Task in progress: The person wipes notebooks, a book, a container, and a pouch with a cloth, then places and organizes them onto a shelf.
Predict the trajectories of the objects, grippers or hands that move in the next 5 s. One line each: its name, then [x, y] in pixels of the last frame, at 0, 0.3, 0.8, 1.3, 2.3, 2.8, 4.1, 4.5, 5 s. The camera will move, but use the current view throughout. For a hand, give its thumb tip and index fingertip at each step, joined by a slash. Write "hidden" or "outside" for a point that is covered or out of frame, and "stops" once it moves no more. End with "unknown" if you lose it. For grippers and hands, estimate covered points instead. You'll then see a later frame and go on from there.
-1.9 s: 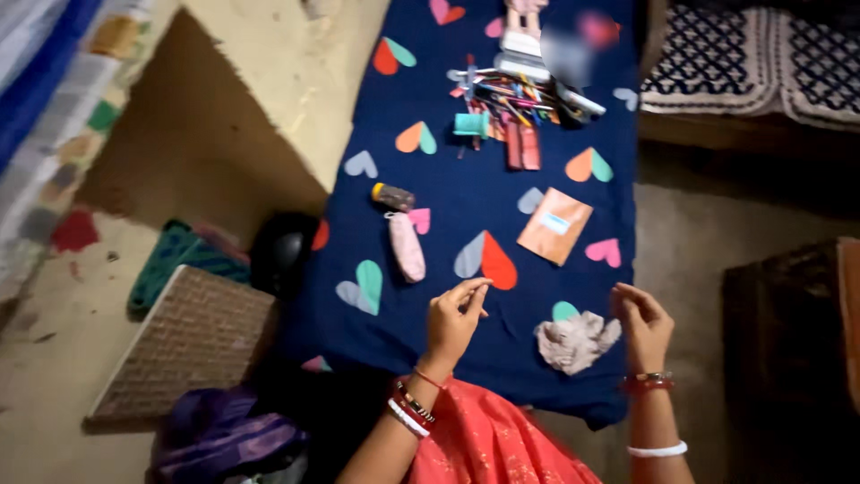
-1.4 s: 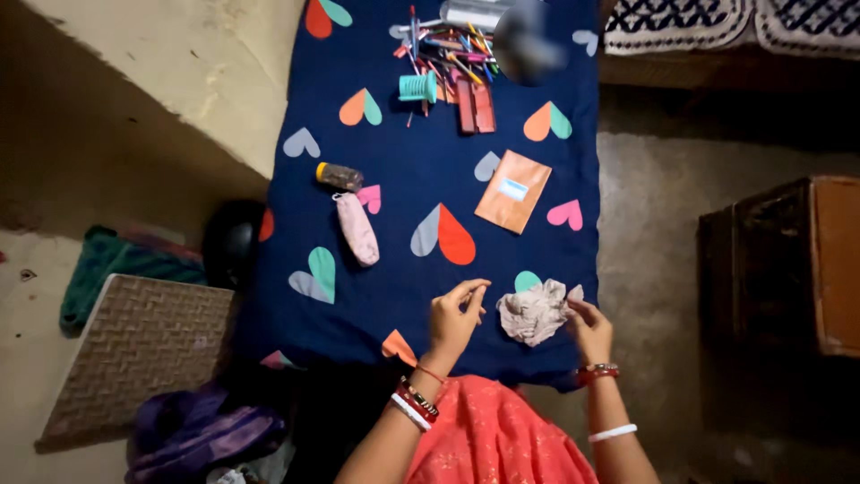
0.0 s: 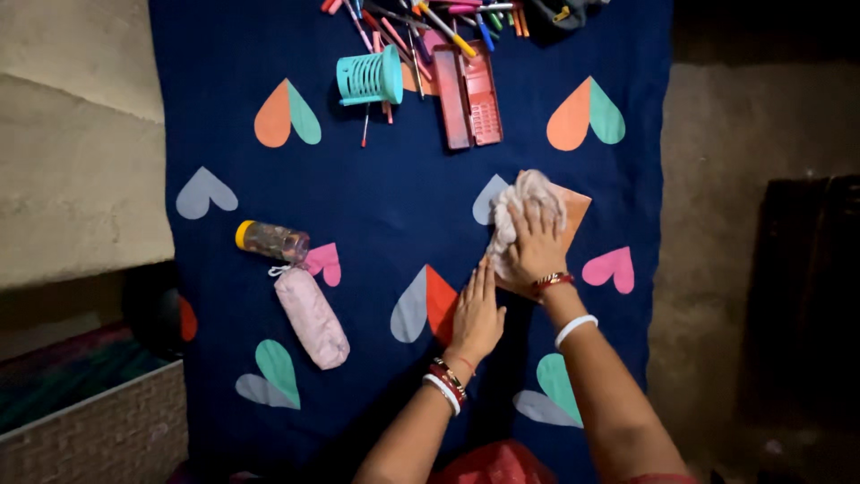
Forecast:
orange-brown covered notebook: [540, 237] [540, 237] [508, 275] [469, 439] outside outside hidden hidden hidden
crumpled off-white cloth: [524, 215] [559, 219] [528, 328] outside [513, 386] stops
left hand: [503, 308]/[489, 267] [504, 304]/[484, 266] [457, 287]/[474, 280] [429, 411]/[446, 385] outside outside unknown
right hand: [510, 245]/[512, 203] [542, 241]/[572, 208] [536, 323]/[547, 304] outside/[483, 455] outside outside unknown

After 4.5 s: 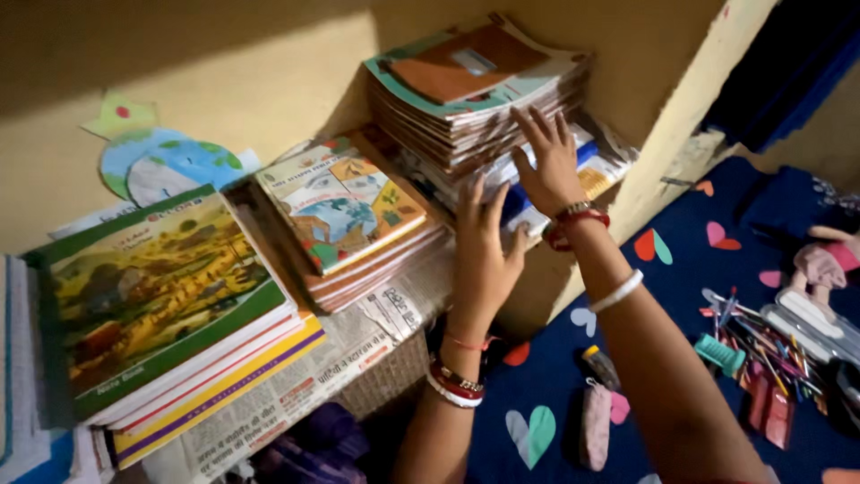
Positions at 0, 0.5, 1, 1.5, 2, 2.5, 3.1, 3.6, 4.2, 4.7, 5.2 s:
pink zippered pouch: [595, 426] [595, 426] [595, 426] [564, 431] outside hidden hidden hidden hidden hidden hidden
left hand: [528, 226]/[503, 182] [482, 405]/[494, 398] outside [538, 461]/[528, 452] outside outside unknown
right hand: [513, 155]/[517, 112] [577, 429]/[565, 409] outside outside outside outside unknown

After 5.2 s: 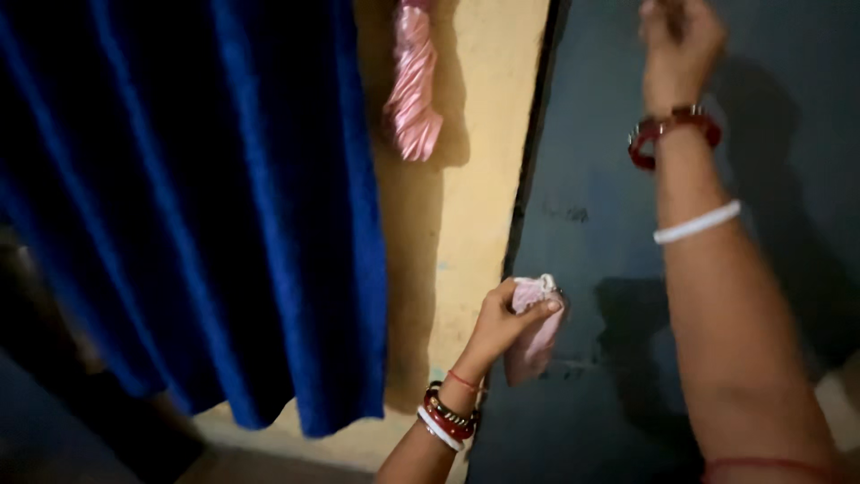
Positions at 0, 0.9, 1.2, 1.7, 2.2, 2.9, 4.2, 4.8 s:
pink zippered pouch: [533, 328] [536, 320] [530, 322] [493, 377] outside hidden hidden hidden
left hand: [553, 308]/[545, 296] [547, 315]/[540, 313] [539, 330]/[538, 323] [507, 373]/[499, 361] outside unknown
right hand: outside [629, 187]/[620, 178] [534, 294]/[530, 302] [539, 300]/[535, 306] outside unknown

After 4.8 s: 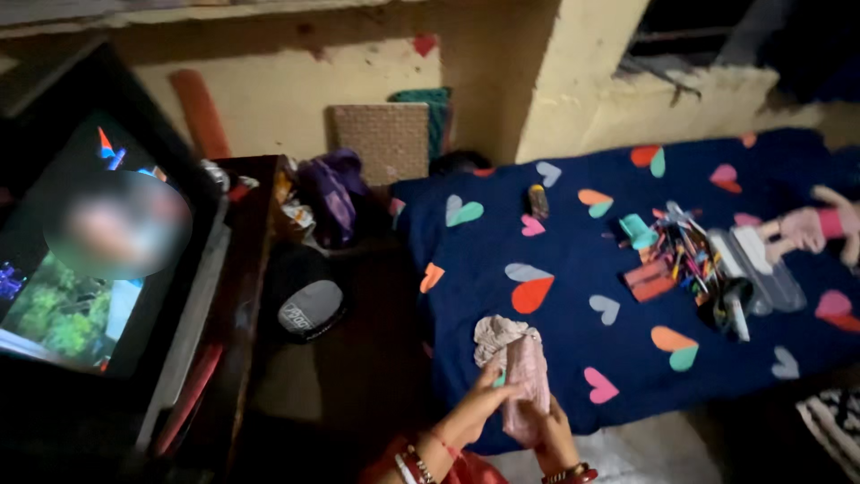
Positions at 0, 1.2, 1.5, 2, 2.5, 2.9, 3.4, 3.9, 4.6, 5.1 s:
pink zippered pouch: [525, 387] [513, 228] [513, 228] [522, 230] [497, 245] [490, 275] [448, 297] [486, 207] [535, 54] outside
left hand: [520, 389]/[510, 355] [493, 276]/[492, 268] [491, 279]/[490, 273] [486, 272]/[485, 267] [482, 263]/[474, 259] [496, 273]/[503, 272] [461, 251]/[496, 284] [425, 176]/[467, 192] [505, 64]/[502, 30] [528, 18]/outside
right hand: [532, 400]/[530, 384] [518, 300]/[528, 298] [522, 331]/[534, 330] [501, 258]/[532, 258] [502, 297]/[504, 280] [531, 295]/[537, 267] [490, 326]/[479, 278] [517, 243]/[516, 234] [542, 96]/[554, 84] outside

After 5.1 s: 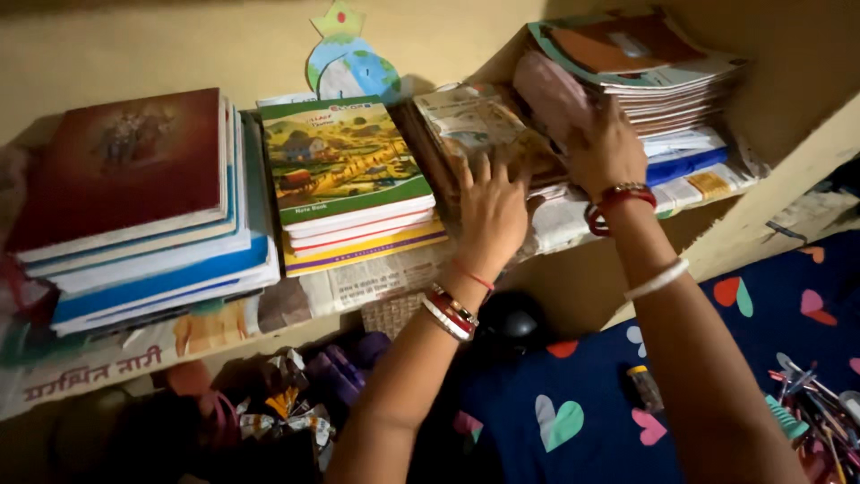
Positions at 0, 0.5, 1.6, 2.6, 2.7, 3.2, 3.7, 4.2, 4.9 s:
pink zippered pouch: [554, 97] [539, 116] [522, 113] [534, 115] [535, 116] [391, 159] stops
small jar with yellow lid: [646, 389] [646, 389] [646, 389] [646, 389] [646, 389] [646, 389] [646, 389] [646, 389] [572, 305]
left hand: [527, 192]/[527, 151] [516, 188]/[525, 155] [508, 189]/[519, 149] [515, 194]/[527, 154] [516, 195]/[527, 155] [525, 202]/[528, 151] [508, 366]/[516, 358] [515, 406]/[523, 409] [545, 362]/[545, 363]
right hand: [576, 131]/[603, 99] [566, 144]/[558, 131] [576, 175]/[558, 149] [575, 187]/[576, 157] [574, 190]/[578, 160] [585, 208]/[595, 180] [574, 373]/[572, 362] [578, 433]/[577, 423] [558, 351]/[578, 341]

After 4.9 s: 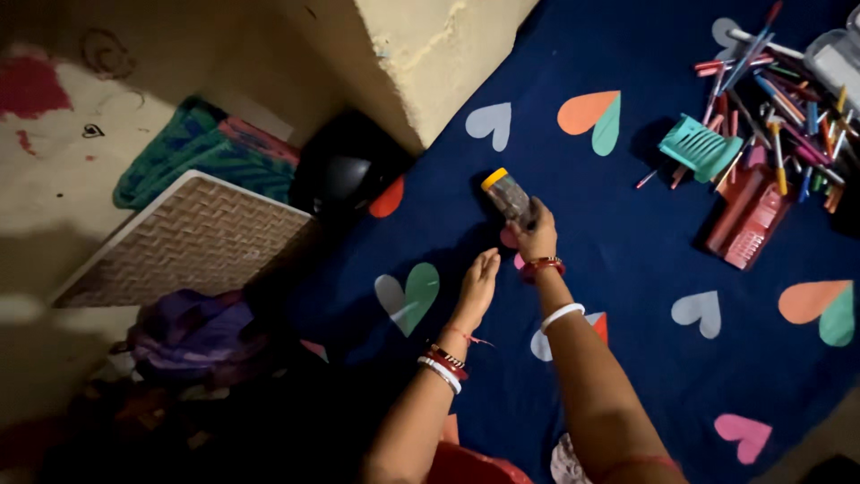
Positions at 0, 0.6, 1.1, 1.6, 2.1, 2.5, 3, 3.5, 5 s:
crumpled off-white cloth: [568, 461] [568, 461] [620, 445] outside outside outside [494, 453] outside outside
small jar with yellow lid: [509, 198] [518, 296] [535, 363] [443, 475] outside outside outside outside hidden
left hand: [494, 257]/[496, 251] [525, 297]/[507, 276] [535, 349]/[518, 305] [486, 373]/[474, 358] [479, 443]/[465, 390] [468, 474]/[438, 400] outside/[419, 432] outside/[349, 473] [247, 8]/outside
right hand: [512, 222]/[538, 199] [549, 326]/[551, 311] [597, 380]/[633, 384] [473, 384]/[468, 347] [532, 374]/[519, 354] [519, 353]/[494, 331] [524, 318]/[522, 300] [427, 456]/[427, 371] unknown

